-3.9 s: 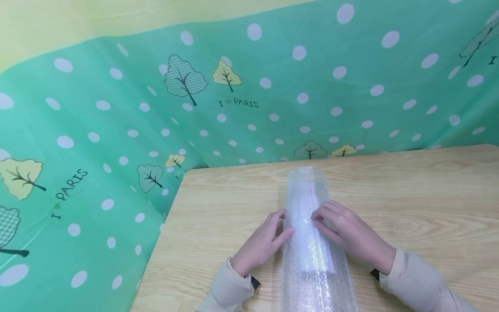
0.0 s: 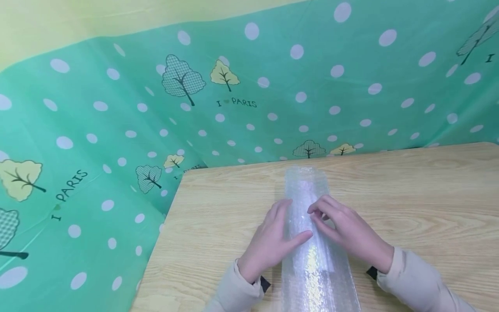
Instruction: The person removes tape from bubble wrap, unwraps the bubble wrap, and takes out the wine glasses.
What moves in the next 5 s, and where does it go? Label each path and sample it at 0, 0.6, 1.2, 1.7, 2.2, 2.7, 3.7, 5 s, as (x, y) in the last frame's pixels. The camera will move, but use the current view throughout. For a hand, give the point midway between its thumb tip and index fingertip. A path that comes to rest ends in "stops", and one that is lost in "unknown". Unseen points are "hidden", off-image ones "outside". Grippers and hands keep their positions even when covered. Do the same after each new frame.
right hand: (310, 220) (306, 224) (308, 225) (310, 225) (312, 224) (313, 221) (316, 223) (338, 224)

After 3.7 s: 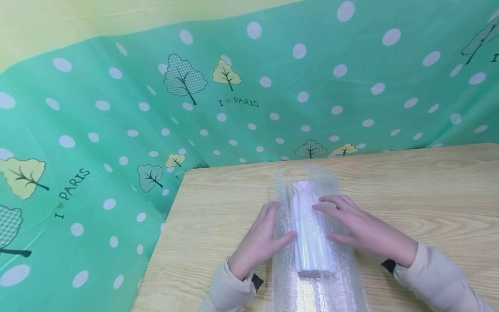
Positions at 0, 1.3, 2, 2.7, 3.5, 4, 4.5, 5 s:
clear bubble wrap sheet: (314, 242) (318, 242) (322, 242) stops
right hand: (318, 223) (340, 225) (354, 224) (363, 223) (369, 223) (372, 221) (379, 220) (384, 217)

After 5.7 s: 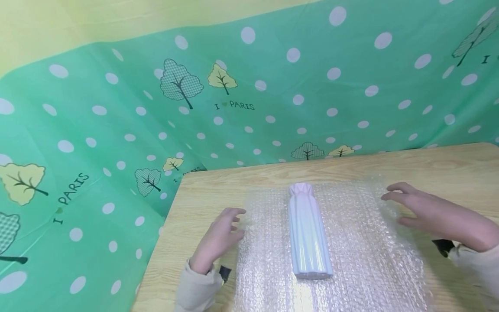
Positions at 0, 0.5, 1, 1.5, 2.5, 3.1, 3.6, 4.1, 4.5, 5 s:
left hand: (241, 223) (239, 217) (246, 213) (252, 211) (263, 214) (269, 214) (277, 209) (284, 213) (292, 218) (293, 218)
right hand: (389, 213) (376, 199) (362, 196) (352, 193) (336, 202) (330, 206) (324, 209) (315, 214) (313, 221) (312, 222)

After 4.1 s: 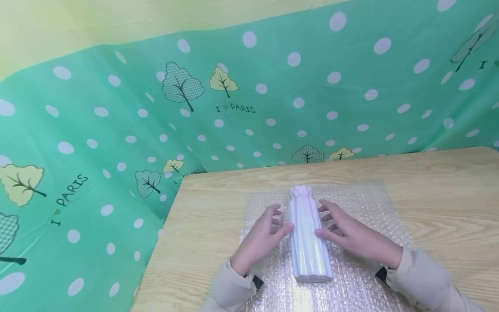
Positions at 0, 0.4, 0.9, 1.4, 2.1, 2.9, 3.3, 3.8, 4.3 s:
left hand: (285, 215) (293, 220) (294, 221) (294, 221) (295, 222) (294, 224) (293, 223) (293, 220) (294, 218)
right hand: (316, 217) (313, 223) (313, 225) (312, 226) (310, 225) (310, 223) (310, 221) (313, 219) (315, 218)

